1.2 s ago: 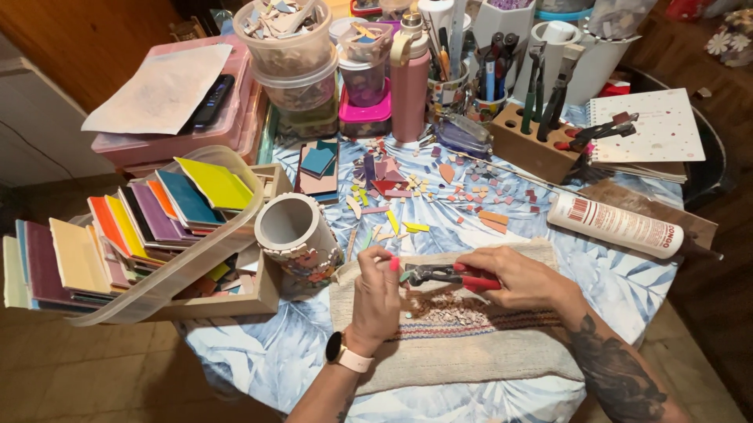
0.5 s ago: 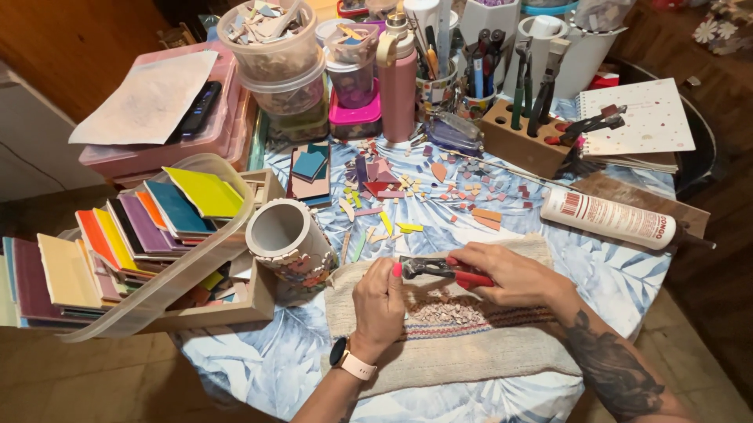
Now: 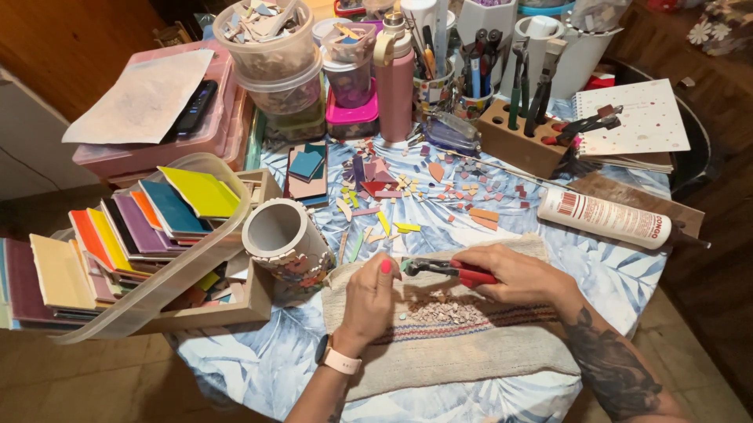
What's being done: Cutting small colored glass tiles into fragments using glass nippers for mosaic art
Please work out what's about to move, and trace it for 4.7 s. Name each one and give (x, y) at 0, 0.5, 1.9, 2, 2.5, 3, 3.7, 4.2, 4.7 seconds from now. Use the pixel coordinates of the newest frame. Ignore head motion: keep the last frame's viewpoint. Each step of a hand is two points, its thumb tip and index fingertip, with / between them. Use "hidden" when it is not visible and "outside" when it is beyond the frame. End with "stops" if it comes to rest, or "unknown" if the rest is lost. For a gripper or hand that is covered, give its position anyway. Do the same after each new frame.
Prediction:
red-handled tile nippers: (449, 270) (447, 269) (450, 286) (462, 293) (448, 275) (442, 272) (454, 279) stops
left hand: (386, 263)/(396, 284) (395, 264)/(397, 282) (395, 280)/(397, 293) (405, 283)/(407, 298) (391, 269)/(390, 283) (390, 270)/(397, 271) (396, 277)/(408, 278) (398, 273)/(405, 280) (403, 268)/(402, 289)
right hand: (472, 288)/(449, 265) (471, 287)/(448, 261) (480, 303)/(459, 289) (492, 313)/(474, 298) (470, 293)/(442, 267) (468, 290)/(438, 263) (481, 292)/(450, 268) (482, 292)/(454, 271) (490, 289)/(459, 271)

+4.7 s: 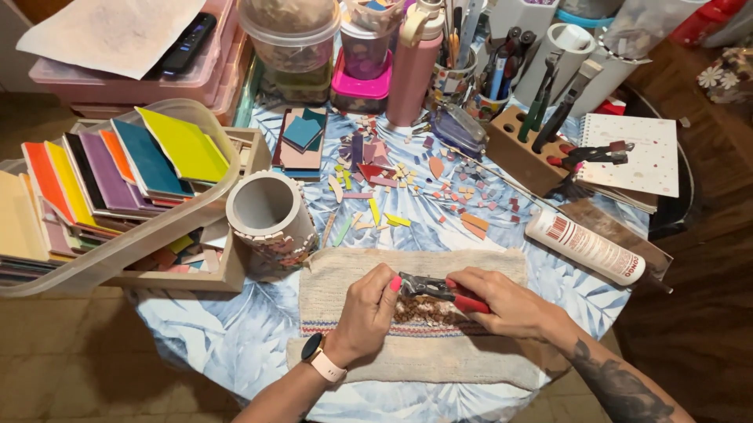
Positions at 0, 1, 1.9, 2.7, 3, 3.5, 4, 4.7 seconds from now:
red-handled tile nippers: (445, 291) (458, 312) (462, 319) stops
left hand: (396, 280)/(391, 298) (412, 294)/(401, 314) (416, 308)/(401, 320) (417, 298)/(403, 316) (417, 299)/(404, 316) (418, 300)/(402, 318) (421, 302)/(406, 319) (414, 296)/(402, 316)
right hand: (473, 309)/(446, 284) (476, 326)/(479, 324) (486, 336)/(462, 302) (491, 335)/(467, 304) (486, 335)/(465, 302) (486, 332)/(468, 310) (493, 336)/(466, 308) (478, 340)/(463, 316)

